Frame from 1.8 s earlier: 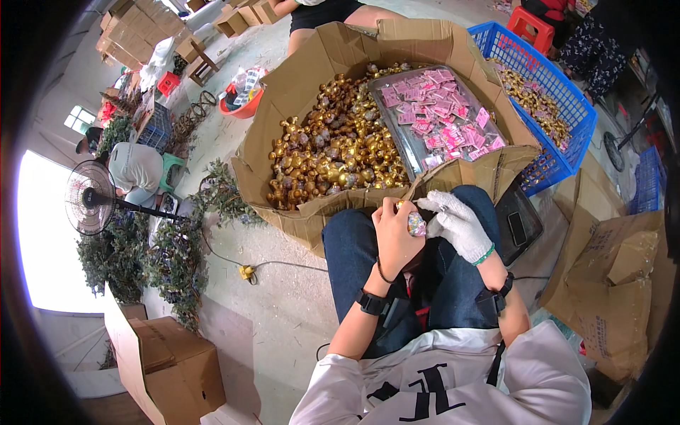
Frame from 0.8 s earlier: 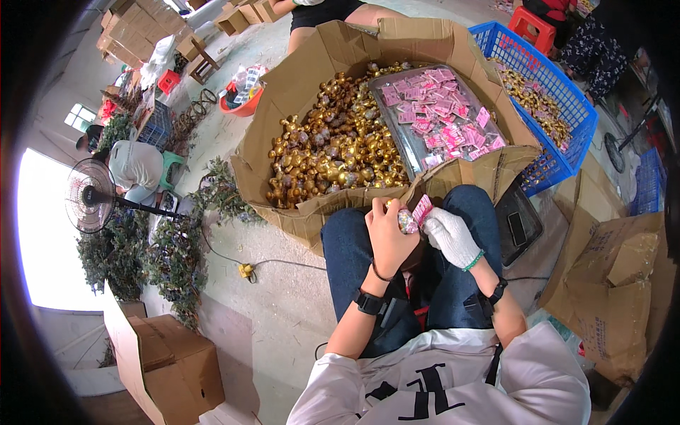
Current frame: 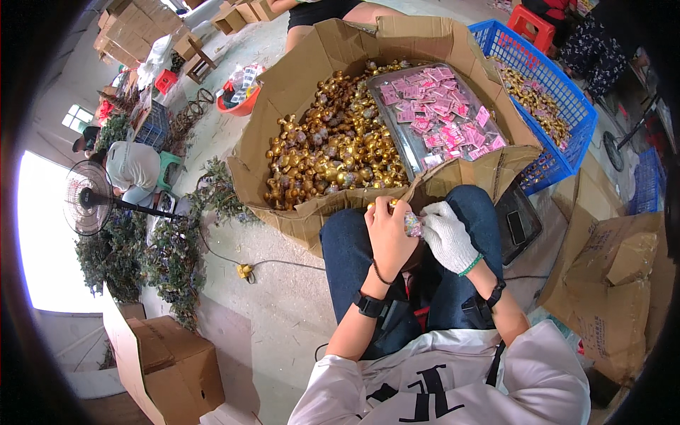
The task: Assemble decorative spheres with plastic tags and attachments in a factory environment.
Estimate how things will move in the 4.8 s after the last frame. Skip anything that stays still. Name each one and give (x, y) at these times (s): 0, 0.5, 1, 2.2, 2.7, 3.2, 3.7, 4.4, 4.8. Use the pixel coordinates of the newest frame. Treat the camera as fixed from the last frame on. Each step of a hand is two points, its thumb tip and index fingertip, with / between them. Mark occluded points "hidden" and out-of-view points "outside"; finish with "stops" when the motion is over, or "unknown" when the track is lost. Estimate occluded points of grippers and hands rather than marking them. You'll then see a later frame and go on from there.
gold ornament with patterned ball end: (407, 219) (406, 219) (408, 221) (410, 225) (410, 226) (409, 227) (408, 232) (388, 230) (385, 232)
pink plastic tag: (419, 227) (428, 243) (426, 248) (426, 255) (426, 253) (426, 253) (428, 254) hidden hidden
right hand: (425, 228)/(425, 223) (428, 227)/(428, 223) (427, 226)/(427, 222) (425, 233)/(428, 230) (424, 234)/(426, 231) (421, 235)/(427, 237) (424, 235)/(425, 234) (416, 237)/(420, 237) (414, 237)/(417, 241)

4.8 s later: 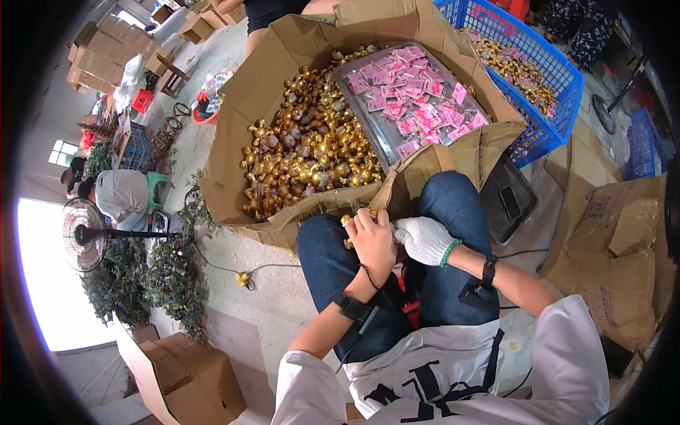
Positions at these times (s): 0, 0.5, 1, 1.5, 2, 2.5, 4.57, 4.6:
gold ornament with patterned ball end: (371, 226) (370, 222) (461, 72) (517, 341) stops
left hand: (382, 233)/(380, 215) (384, 224)/(380, 209) (407, 223)/(388, 189) (399, 229)/(391, 195) (383, 230)/(388, 201) (372, 223)/(385, 198) (367, 208)/(357, 200) (368, 209)/(357, 200)
right hand: (396, 233)/(401, 236) (392, 219)/(396, 236) (495, 91)/(492, 95) (543, 107)/(529, 104) (509, 220)/(503, 222) (475, 316)/(477, 320) (342, 195)/(344, 185) (334, 195)/(335, 184)

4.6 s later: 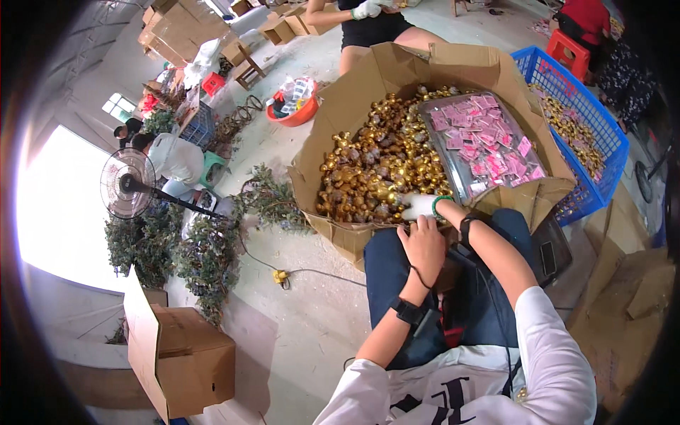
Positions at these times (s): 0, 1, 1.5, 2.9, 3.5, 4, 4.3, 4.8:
gold ornament with patterned ball end: hidden (391, 182) (439, 227) (450, 244) (449, 247) (446, 226) (429, 223) (432, 228)
pink plastic tag: hidden hidden hidden hidden hidden (464, 208) (444, 214) (451, 224)
left hand: (436, 234)/(429, 224) (429, 237)/(428, 221) (446, 234)/(443, 212) (454, 249)/(453, 231) (453, 252)/(450, 231) (455, 224)/(443, 215) (441, 221)/(430, 214) (442, 228)/(431, 219)
right hand: (403, 217)/(404, 207) (396, 196)/(404, 191) (458, 229)/(461, 223) (479, 189)/(485, 185) (491, 142)/(489, 146) (460, 215)/(465, 210) (457, 211)/(448, 206) (464, 214)/(454, 214)

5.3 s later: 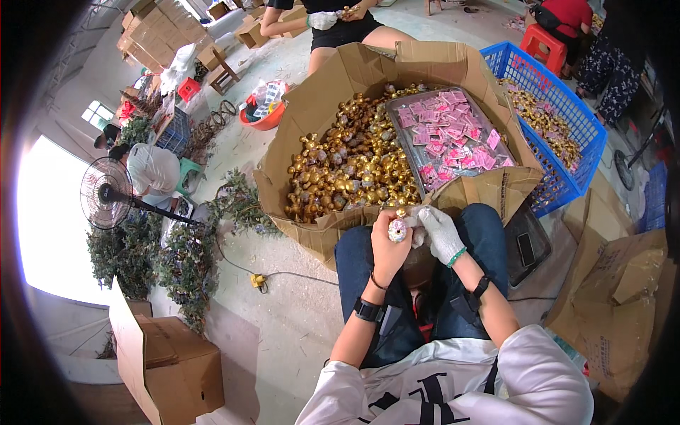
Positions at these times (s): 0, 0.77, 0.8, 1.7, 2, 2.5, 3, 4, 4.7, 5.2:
gold ornament with patterned ball end: (398, 227) (408, 227) (407, 227) (399, 221) (399, 222) (399, 221) (411, 227) (411, 228) (413, 234) (401, 229)
pink plastic tag: (413, 218) (412, 217) (411, 217) (415, 221) (415, 221) (420, 210) (432, 208) (431, 215) stops
left hand: (408, 228)/(398, 217) (405, 232)/(403, 209) (403, 231)/(402, 207) (397, 233)/(400, 203) (397, 232)/(398, 203) (399, 229)/(396, 202) (411, 237)/(409, 209) (406, 237)/(406, 210) (409, 238)/(410, 220) (403, 228)/(403, 220)
right hand: (422, 211)/(411, 212) (419, 230)/(413, 220) (419, 230)/(413, 220) (424, 234)/(420, 227) (419, 236)/(421, 229) (420, 230)/(426, 229) (438, 224)/(437, 220) (436, 232)/(434, 232) (437, 240)/(438, 237) (431, 236)/(430, 233)

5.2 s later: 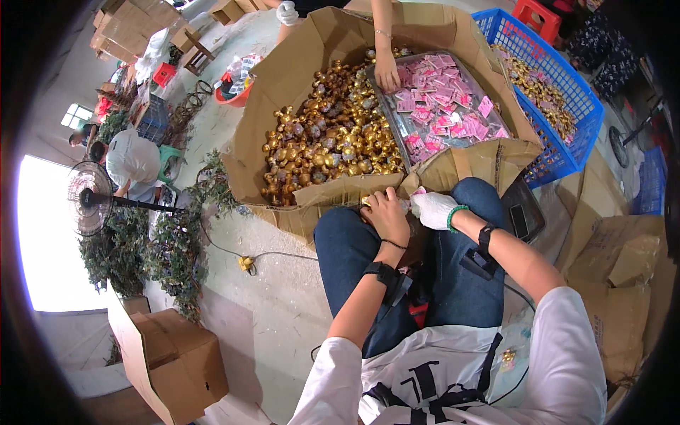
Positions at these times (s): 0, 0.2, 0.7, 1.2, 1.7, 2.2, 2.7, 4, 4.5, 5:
gold ornament with patterned ball end: (387, 205) (386, 204) (389, 203) (389, 203) (390, 198) (390, 195) (391, 196) (394, 195) (395, 184) (390, 192)
pink plastic tag: (419, 193) (417, 194) (417, 196) (422, 197) (422, 185) (422, 179) (422, 180) (423, 183) (418, 150) (408, 175)
left hand: (389, 204)/(388, 195) (391, 202)/(390, 195) (391, 198)/(391, 196) (393, 200)/(391, 195) (393, 200)/(388, 182) (394, 197)/(388, 180) (394, 198)/(389, 182) (396, 192)/(393, 186) (397, 196)/(383, 178) (390, 199)/(383, 178)
right hand: (420, 211)/(419, 208) (416, 212)/(417, 211) (414, 213)/(416, 215) (413, 211)/(414, 210) (421, 202)/(420, 197) (422, 196)/(420, 191) (425, 199)/(421, 193) (419, 202)/(420, 199) (412, 184)/(410, 175) (403, 184)/(398, 167)

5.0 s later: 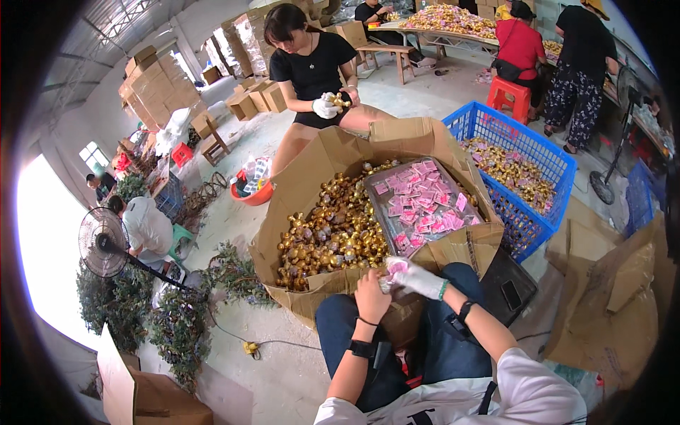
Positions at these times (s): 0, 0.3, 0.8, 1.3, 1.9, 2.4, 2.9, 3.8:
gold ornament with patterned ball end: (384, 283) (397, 288) (431, 235) hidden hidden hidden hidden hidden
pink plastic tag: (397, 268) (403, 274) (456, 218) hidden hidden hidden hidden hidden
left hand: (384, 289)/(378, 272) (404, 294)/(391, 268) (381, 268)/(373, 257) (412, 283)/(415, 278) unknown
right hand: (393, 274)/(389, 262) (394, 288)/(395, 280) (445, 220)/(440, 223) (439, 233)/(434, 231) (378, 276)/(381, 267) (377, 288)/(376, 278) (385, 291)/(380, 283) (390, 255)/(385, 254)

